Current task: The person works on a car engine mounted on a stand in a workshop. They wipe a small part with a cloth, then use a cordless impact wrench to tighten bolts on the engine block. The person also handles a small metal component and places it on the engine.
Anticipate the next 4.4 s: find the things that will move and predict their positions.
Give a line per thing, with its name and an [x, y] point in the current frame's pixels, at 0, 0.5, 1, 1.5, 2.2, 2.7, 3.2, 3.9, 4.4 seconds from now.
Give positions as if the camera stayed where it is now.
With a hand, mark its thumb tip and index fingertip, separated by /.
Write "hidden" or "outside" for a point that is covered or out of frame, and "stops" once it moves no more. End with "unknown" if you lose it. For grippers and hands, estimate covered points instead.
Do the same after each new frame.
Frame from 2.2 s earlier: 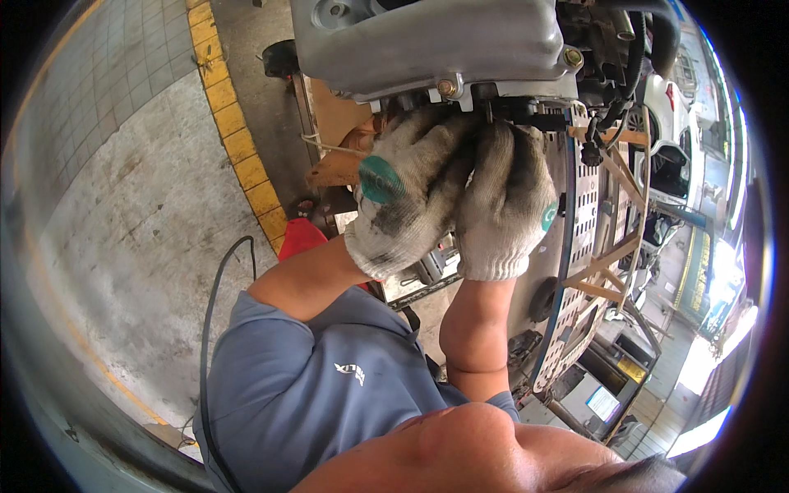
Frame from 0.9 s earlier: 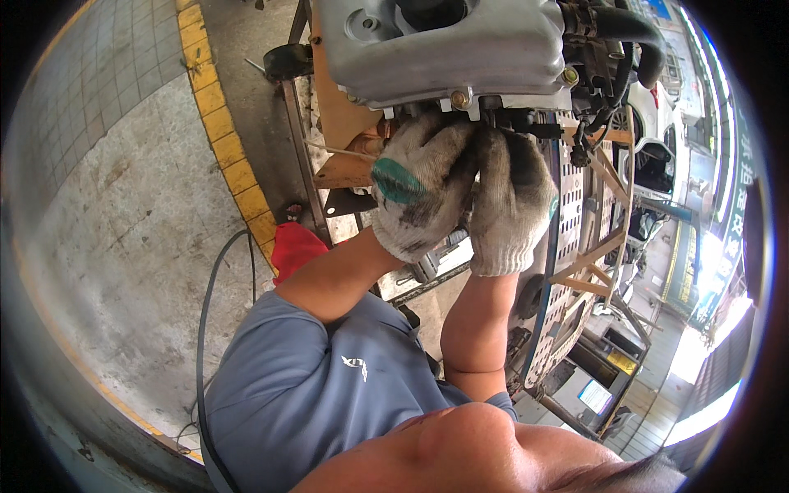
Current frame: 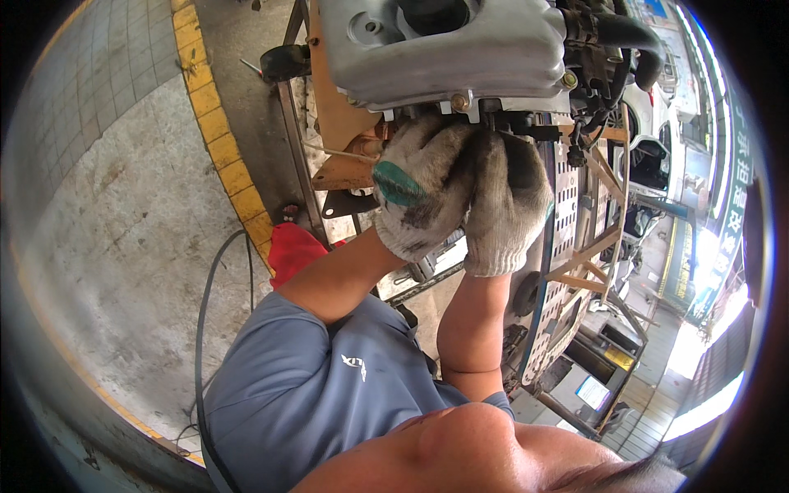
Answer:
left hand: [470, 160]/[471, 130] [467, 162]/[469, 130] [465, 164]/[467, 126] [458, 163]/[464, 130] [453, 152]/[460, 126] [447, 154]/[455, 125] [457, 148]/[447, 120] [460, 125]/[442, 111] [431, 160]/[444, 150]
right hand: [488, 141]/[487, 130] [481, 140]/[480, 130] [484, 139]/[480, 131] [483, 139]/[480, 132] [475, 138]/[481, 125] [475, 135]/[476, 127] [487, 222]/[477, 208] [458, 244]/[457, 237] [459, 245]/[458, 239]

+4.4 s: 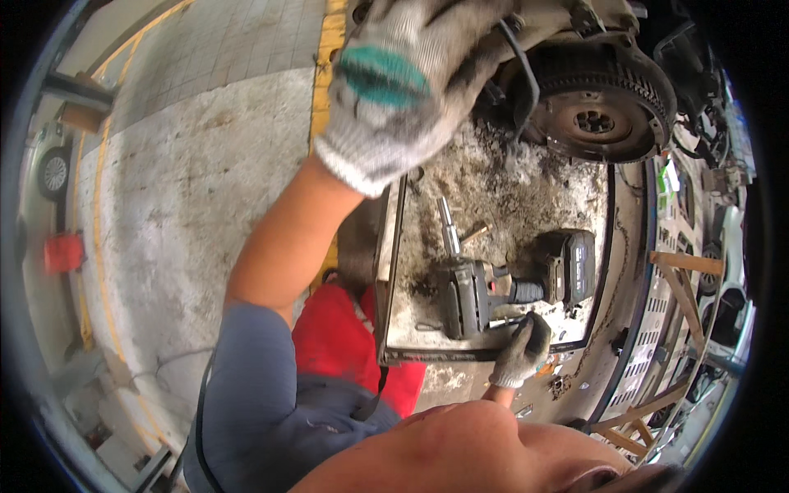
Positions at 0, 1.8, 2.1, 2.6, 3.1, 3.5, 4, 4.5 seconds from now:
small metal bolt: hidden hidden hidden hidden [559, 317] [569, 335] [603, 308] [647, 264]
left hand: [499, 45]/[505, 1] outside outside outside outside outside [649, 85]/[645, 145] [651, 250]/[630, 256]
right hand: [529, 324]/[530, 316] [497, 313]/[502, 301] [500, 312]/[506, 301] [516, 312]/[522, 302] [557, 341]/[570, 315] [569, 357]/[579, 342] [597, 332]/[606, 308] [638, 291]/[652, 269]

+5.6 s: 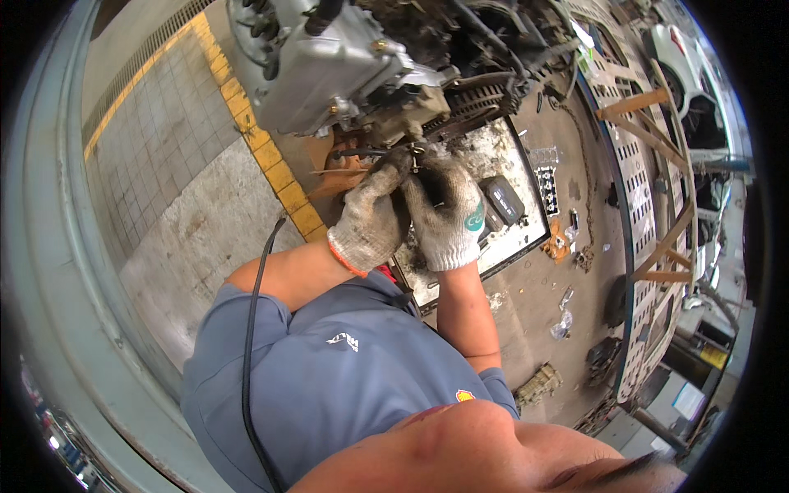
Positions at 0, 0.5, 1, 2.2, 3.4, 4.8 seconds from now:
small metal bolt: [417, 153] [400, 132] [402, 122] [406, 125] [416, 131] hidden
left hand: [389, 165]/[415, 149] [377, 145]/[394, 125] [375, 146]/[395, 129] [382, 147]/[401, 139] [376, 155]/[391, 140] [366, 160]/[381, 123]
right hand: [408, 182]/[421, 166] [394, 159]/[403, 143] [391, 148]/[398, 137] [405, 136]/[404, 145] [404, 140]/[409, 137] [490, 192]/[493, 182]

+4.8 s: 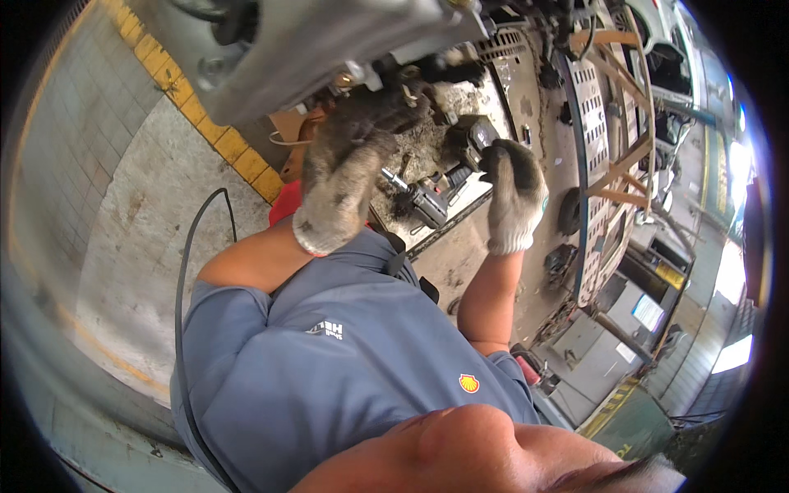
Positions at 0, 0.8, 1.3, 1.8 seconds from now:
left hand: [382, 142]/[400, 88] [394, 171]/[374, 171] [378, 146]/[370, 151] [366, 129]/[356, 136]
right hand: [497, 154]/[497, 141] [392, 191]/[403, 161] [396, 182]/[403, 154] [397, 190]/[398, 162]

